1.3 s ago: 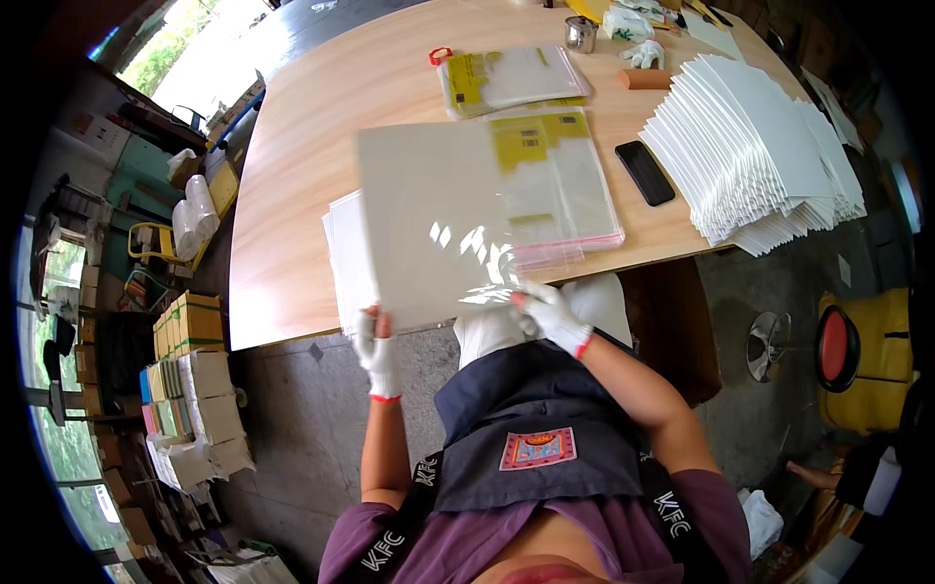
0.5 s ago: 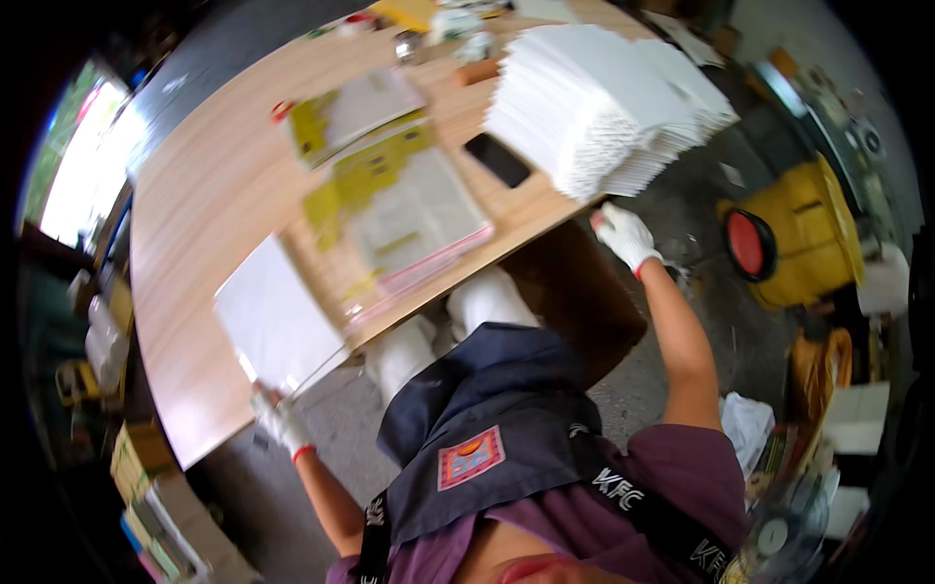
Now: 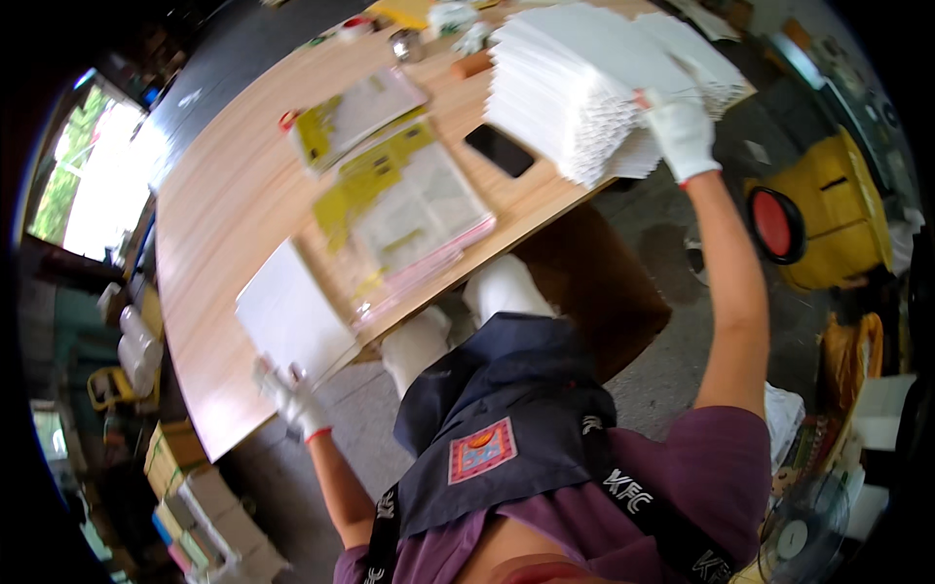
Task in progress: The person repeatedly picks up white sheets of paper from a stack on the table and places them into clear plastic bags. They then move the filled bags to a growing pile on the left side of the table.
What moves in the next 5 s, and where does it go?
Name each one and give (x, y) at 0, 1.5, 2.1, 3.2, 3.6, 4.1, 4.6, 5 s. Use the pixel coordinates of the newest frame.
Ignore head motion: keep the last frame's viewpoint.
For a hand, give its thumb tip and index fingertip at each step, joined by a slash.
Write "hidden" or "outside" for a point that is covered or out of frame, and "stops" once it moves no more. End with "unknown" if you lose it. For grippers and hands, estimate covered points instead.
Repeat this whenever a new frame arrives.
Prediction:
white sheet: (628, 55) (621, 65) (625, 73) (495, 269) (489, 271) (480, 280) (422, 234) (420, 235)
clear plastic bag: (387, 241) (387, 241) (387, 241) (388, 214) (381, 216) (397, 242) (417, 232) (418, 239)
left hand: (292, 369)/(261, 357) (277, 333)/(257, 340) (269, 329)/(244, 327) (366, 277)/(369, 258) (371, 276)/(379, 247) (438, 265)/(426, 252) (474, 311)/(475, 301) (423, 332)/(432, 335)
right hand: (641, 105)/(648, 100) (562, 271)/(568, 281) (708, 124)/(678, 128) (575, 273)/(565, 266) (568, 276)/(559, 270) (567, 295)/(552, 287) (498, 281)/(483, 275) (453, 324)/(450, 320)

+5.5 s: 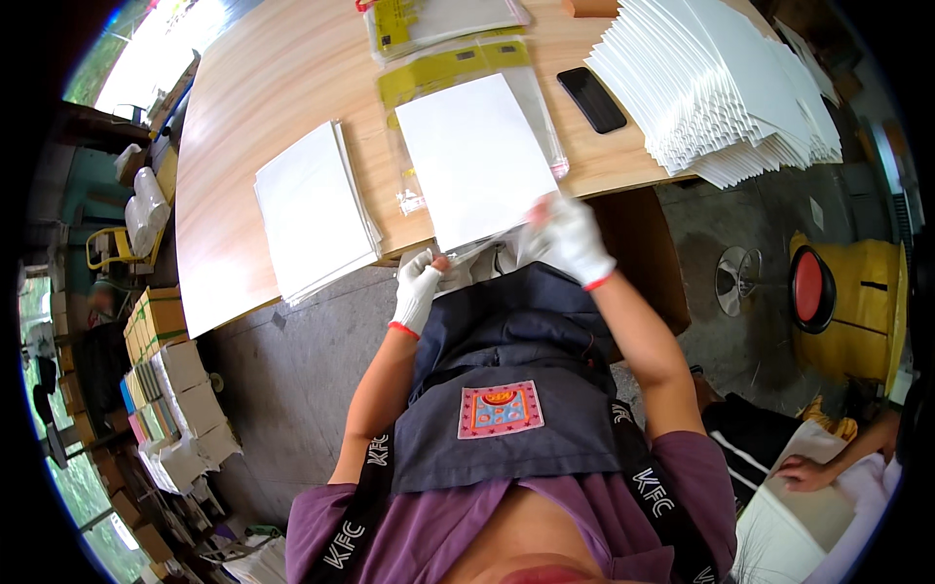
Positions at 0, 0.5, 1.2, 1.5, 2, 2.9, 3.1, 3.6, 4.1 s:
white sheet: (475, 161) (478, 159) (468, 171) (398, 153) (321, 201) (313, 208) stops
clear plastic bag: (475, 164) (478, 161) (468, 171) (398, 153) (321, 201) (313, 208) stops
white sheet: (751, 61) (751, 61) (751, 61) (751, 61) (751, 61) (763, 82) (753, 97) (674, 117) (548, 209)
clear plastic bag: hidden hidden hidden hidden (454, 132) (454, 132) (456, 126) (461, 115) (462, 112)
thin adhesive liner strip: (494, 241) (628, 211) hidden hidden hidden hidden hidden hidden hidden
left hand: (441, 259)/(446, 264) (442, 264)/(443, 253) (427, 247)/(427, 244) (353, 256)/(349, 241) (294, 276)/(290, 266) (403, 225)/(403, 195) (450, 207)/(454, 180) (437, 177)/(439, 166) (419, 170)/(431, 157)
right hand: (538, 215)/(541, 218) (610, 248)/(619, 238) (563, 203)/(560, 220) (497, 220)/(493, 220) (421, 231)/(418, 232) (773, 158)/(777, 149) (789, 188)/(777, 186) (764, 190)/(752, 172) (621, 246)/(613, 240)

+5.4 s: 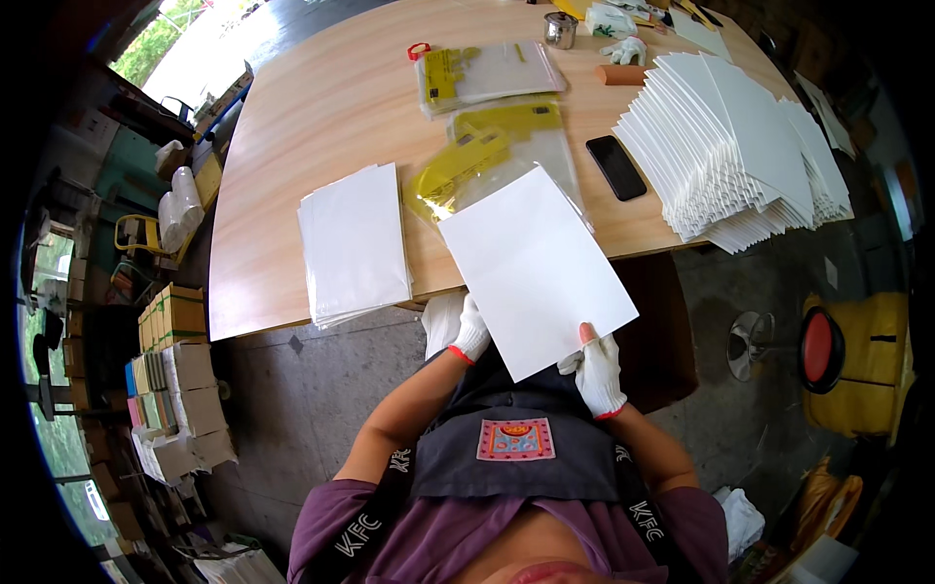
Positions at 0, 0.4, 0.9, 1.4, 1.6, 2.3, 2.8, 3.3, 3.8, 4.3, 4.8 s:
white sheet: (538, 269) (516, 211) (522, 212) (515, 222) (517, 218) (503, 229) (352, 242) stops
clear plastic bag: (500, 212) (517, 211) (522, 214) (514, 225) (516, 221) (503, 229) (353, 242) stops
white sheet: (763, 131) (763, 131) (763, 131) (763, 131) (763, 131) (763, 131) (763, 131) (763, 131) (769, 140) (770, 149) (760, 147)
clear plastic bag: hidden (492, 210) (492, 210) (492, 210) (492, 210) (492, 210) (492, 210) (492, 210) (492, 210) (510, 176) (510, 163)
left hand: (478, 293)/(484, 287) (509, 307)/(514, 302) (480, 301)/(486, 306) (456, 313)/(455, 303) (474, 308)/(481, 294) (460, 292)/(455, 292) (331, 305)/(321, 284) (330, 306)/(319, 287) (400, 279)/(380, 250) (495, 222)/(498, 197) (490, 221)/(494, 207)
right hand: (584, 323)/(576, 324) (555, 295)/(539, 286) (495, 303)/(499, 295) (663, 374)/(666, 377) (608, 310)/(615, 295) (573, 284)/(573, 294) (406, 288)/(426, 279) (408, 265)/(415, 237) (757, 187)/(768, 181) (769, 217)/(776, 218) (808, 218)/(804, 214)

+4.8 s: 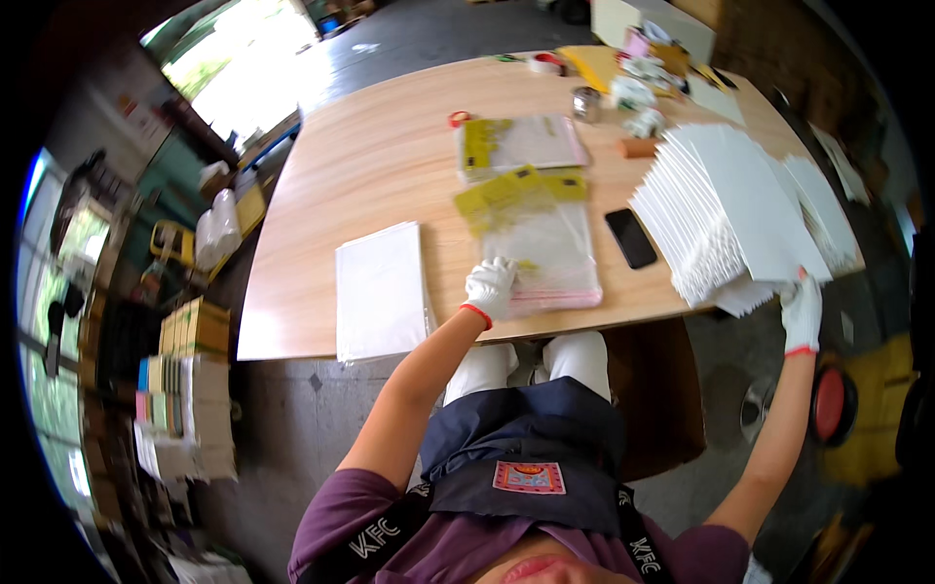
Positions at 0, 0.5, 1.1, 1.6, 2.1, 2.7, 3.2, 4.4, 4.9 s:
white sheet: (760, 201) (584, 348) (584, 321) (579, 339) (544, 287) (533, 274) (531, 285) (523, 306) (390, 278)
clear plastic bag: (523, 234) (521, 244) (522, 242) (523, 271) (543, 287) (532, 277) (530, 288) (520, 305) (389, 278)
left hand: (505, 286)/(509, 273) (485, 293)/(493, 277) (484, 282)/(499, 271) (512, 319)/(481, 296) (547, 367)/(552, 359) (492, 359)/(498, 360) (479, 369)/(479, 362) (478, 365)/(463, 362) (347, 337)/(347, 330)
right hand: (802, 263)/(798, 260) (661, 346)/(645, 331) (644, 355)/(638, 344) (639, 379)/(630, 378) (582, 358)/(573, 349) (507, 362)/(513, 353) (665, 425)/(673, 423) (586, 358)/(584, 369) (456, 337)/(457, 348)

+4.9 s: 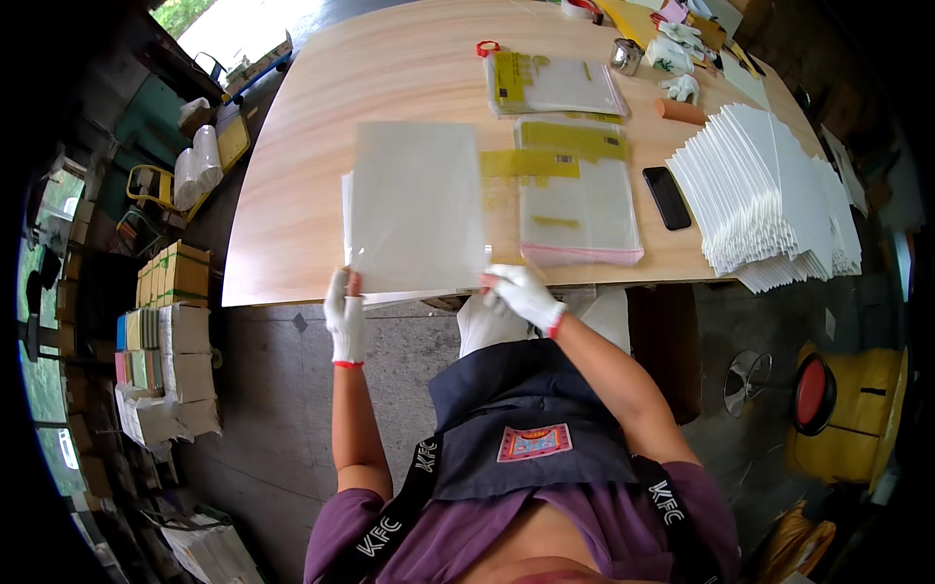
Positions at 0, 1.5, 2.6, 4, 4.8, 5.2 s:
white sheet: (418, 209) (407, 228) stops
clear plastic bag: (418, 209) (407, 228) stops
white sheet: (796, 184) (721, 233) (625, 286) (576, 224) (573, 229) (563, 240)
clear plastic bag: (530, 209) (534, 200) (553, 200) (575, 227) (572, 231) (563, 240)
left hand: (360, 277)/(358, 268) (536, 253)/(539, 234) (532, 253)/(546, 227) (520, 299)/(524, 306) (523, 307)/(522, 304) (503, 295)/(501, 287)
right hand: (488, 280)/(486, 292) (793, 296)/(782, 281) (673, 330)/(663, 319) (543, 311)/(546, 304) (620, 305)/(627, 291) (626, 286)/(621, 299)

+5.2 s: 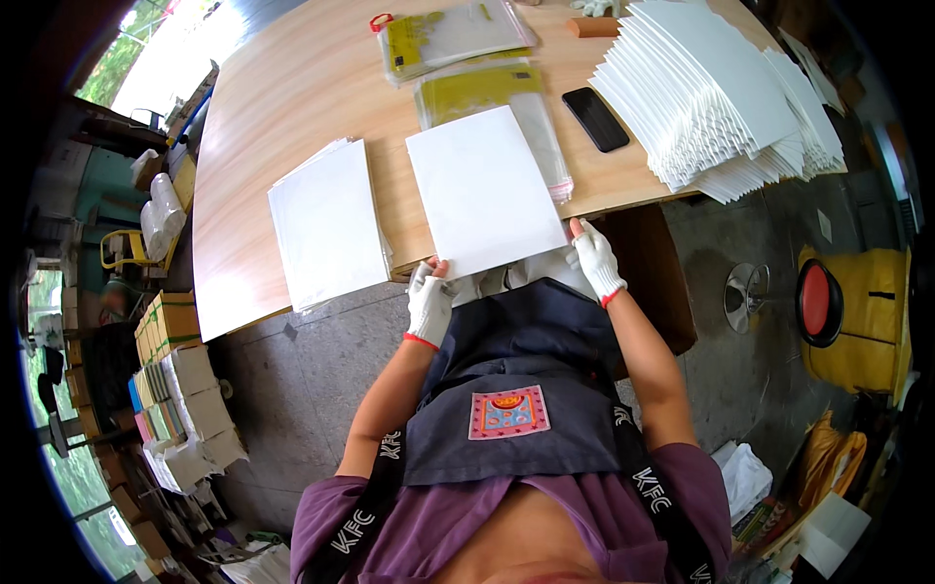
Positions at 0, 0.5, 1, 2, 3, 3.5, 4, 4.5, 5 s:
white sheet: (485, 191) (327, 211) (325, 221) stops
clear plastic bag: (485, 191) (327, 211) (325, 221) stops
white sheet: (738, 70) (738, 70) (738, 70) (735, 70) (576, 238) (561, 223) (544, 231) (488, 168) (492, 165)
clear plastic bag: (492, 134) (492, 134) (492, 134) (492, 134) (470, 136) (464, 135) (471, 163) (487, 171) (492, 167)
left hand: (438, 261)/(436, 254) (292, 287)/(288, 273) (310, 292)/(294, 281) (407, 223)/(404, 191) (439, 196)/(448, 179) (446, 200)/(457, 180) (530, 243)/(527, 218) (496, 264)/(509, 264) (456, 260)/(459, 266)
right hand: (570, 224)/(570, 238) (407, 257)/(411, 260) (368, 231)/(385, 208) (768, 142)/(759, 140) (648, 271)/(631, 253) (614, 278)/(608, 270) (595, 283)/(583, 278) (520, 259)/(503, 255) (463, 256)/(466, 252)

